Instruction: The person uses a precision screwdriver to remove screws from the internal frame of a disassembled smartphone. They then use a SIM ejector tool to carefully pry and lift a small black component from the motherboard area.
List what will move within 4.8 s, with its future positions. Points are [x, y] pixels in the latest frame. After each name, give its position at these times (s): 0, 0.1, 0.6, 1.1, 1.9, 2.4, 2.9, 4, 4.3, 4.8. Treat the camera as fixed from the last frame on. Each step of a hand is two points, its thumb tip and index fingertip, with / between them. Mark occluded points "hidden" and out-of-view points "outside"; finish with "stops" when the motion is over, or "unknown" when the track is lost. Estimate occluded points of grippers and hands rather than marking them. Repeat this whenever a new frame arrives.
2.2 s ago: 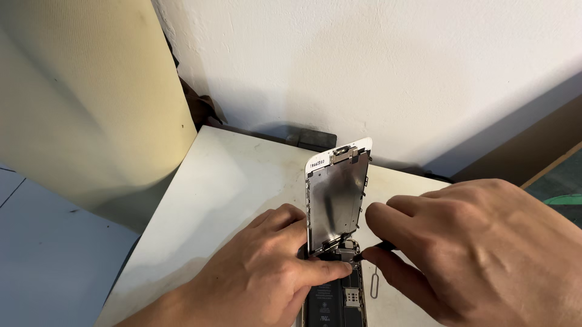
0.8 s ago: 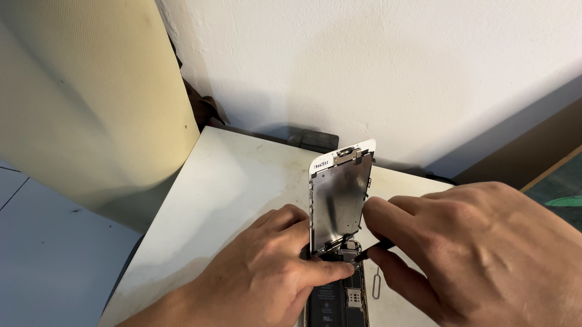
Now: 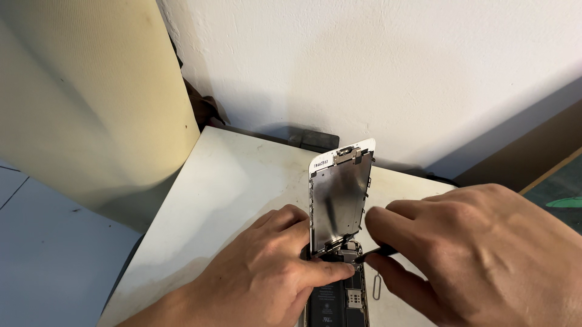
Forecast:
black precision screwdriver: [383, 251] [384, 250] [379, 248] [384, 248] [434, 273] [436, 261] [465, 322] [429, 299] [424, 298] [424, 298]
left hand: [314, 285]/[344, 276] [317, 286]/[346, 276] [316, 286]/[346, 275] [315, 286]/[346, 276] [317, 286]/[348, 274] [312, 285]/[346, 271] [302, 289]/[342, 278] stops
right hand: [385, 271]/[398, 257] [384, 273]/[396, 256] [384, 272]/[370, 232] [379, 268]/[387, 253] [430, 284]/[409, 268] [410, 256]/[405, 222] outside/[438, 320] [413, 308]/[411, 278] [427, 307]/[422, 276] [424, 270]/[421, 265]

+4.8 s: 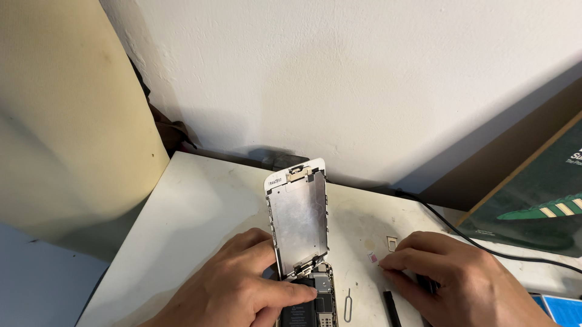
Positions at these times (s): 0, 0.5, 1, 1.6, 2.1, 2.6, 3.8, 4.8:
right hand: [395, 283]/[393, 278] [395, 283]/[398, 280] [385, 285]/[390, 281] [332, 294]/[326, 296] [337, 296]/[329, 288] [362, 278]/[366, 280] [360, 270]/[362, 266] [348, 276]/[357, 277]

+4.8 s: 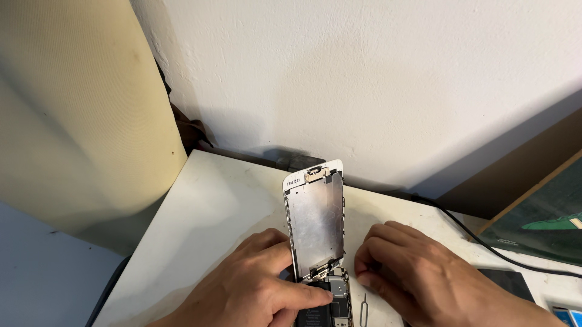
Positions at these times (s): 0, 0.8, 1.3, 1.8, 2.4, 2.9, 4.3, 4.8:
left hand: [296, 306]/[324, 301] [294, 305]/[325, 301] [300, 294]/[331, 285] [295, 292]/[322, 281] [298, 289]/[323, 276] [297, 287]/[323, 277] [293, 292]/[324, 281] [293, 294]/[324, 282]
right hand: [362, 280]/[371, 281] [341, 294]/[346, 285] [343, 297]/[347, 285] [345, 294]/[350, 284] [348, 293]/[348, 285] [353, 283]/[354, 279] [427, 320]/[416, 294] [387, 323]/[365, 288]

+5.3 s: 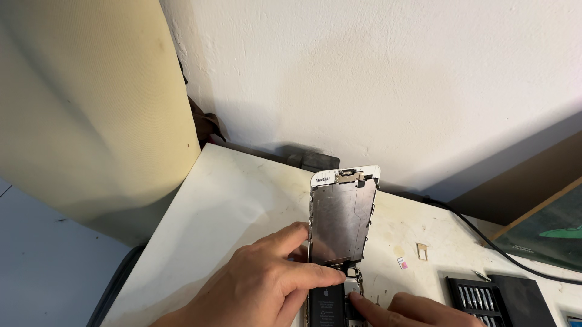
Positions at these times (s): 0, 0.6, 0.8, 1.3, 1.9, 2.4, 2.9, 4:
metal SIM ejector tool: [377, 302] [377, 302] [377, 302] [377, 302] [377, 302] [377, 302] hidden [373, 322]
left hand: [306, 294]/[337, 283] [311, 296]/[341, 287] [308, 303]/[340, 291] [314, 303]/[342, 292] [313, 305]/[339, 292] [312, 306]/[340, 293] [305, 305]/[338, 293] [306, 306]/[342, 294]
right hand: [384, 326]/[362, 298] [381, 324]/[359, 295] outside/[357, 300] [378, 326]/[358, 298] [377, 325]/[357, 301] [382, 316]/[369, 299] outside/[366, 318] [383, 325]/[388, 320]

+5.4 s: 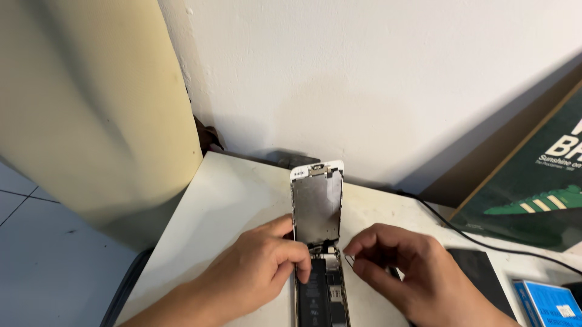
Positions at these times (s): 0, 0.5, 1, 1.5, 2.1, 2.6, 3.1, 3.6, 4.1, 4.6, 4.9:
opened smartphone with white screen frame: [318, 251] [323, 248] [323, 248] [324, 247] [322, 248] [323, 248] [322, 248] [322, 248] [323, 247] [327, 251] [343, 246]
metal SIM ejector tool: [350, 261] [333, 259] [332, 259] [333, 261] [331, 264] [333, 266] [336, 269] [340, 270] [376, 280] hidden hidden
left hand: [288, 267]/[298, 278] [294, 267]/[316, 280] [293, 269]/[319, 279] [290, 268]/[317, 279] [298, 267]/[319, 279] [294, 268]/[319, 279] [294, 269]/[319, 277] [293, 270]/[318, 278] [298, 263]/[318, 267] [311, 262]/[331, 250] [324, 258]/[349, 236]
right hand: [356, 270]/[352, 260] [348, 262]/[340, 252] [339, 260]/[328, 251] [342, 261]/[333, 256] [342, 268]/[335, 262] [343, 270]/[339, 266] [340, 270]/[338, 267] [349, 272]/[342, 267] [381, 286]/[370, 277] outside/[358, 273] outside/[395, 284]

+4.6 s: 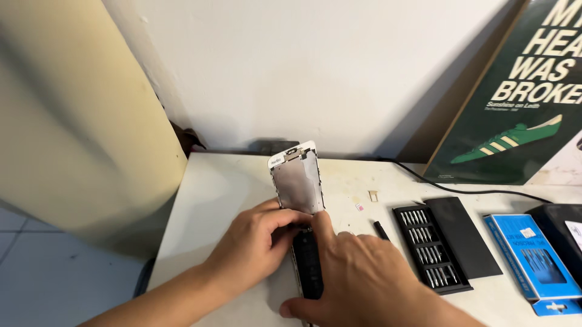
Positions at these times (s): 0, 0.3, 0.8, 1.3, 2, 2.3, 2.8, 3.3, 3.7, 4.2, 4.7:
opened smartphone with white screen frame: [305, 223] [312, 214] [309, 207] [414, 313] [412, 289] [394, 248] [326, 220] [321, 219] [314, 224] [306, 236] [298, 246]
left hand: [294, 233]/[308, 221] [299, 225]/[316, 206] [305, 219]/[322, 193] outside/[397, 307] [381, 311]/[384, 300] [376, 250]/[410, 240] [329, 237]/[346, 196] [324, 231]/[340, 200] [317, 236]/[332, 214] [308, 237]/[283, 207] [300, 249]/[307, 223]
right hand: [289, 316]/[332, 238] [307, 293]/[354, 238] [292, 290]/[363, 236] [348, 268]/[325, 244] [334, 259]/[314, 233] [369, 278]/[344, 246] [377, 287]/[359, 253] [346, 279]/[349, 251] [337, 286]/[339, 256] [328, 291]/[330, 264] [328, 301]/[325, 272]

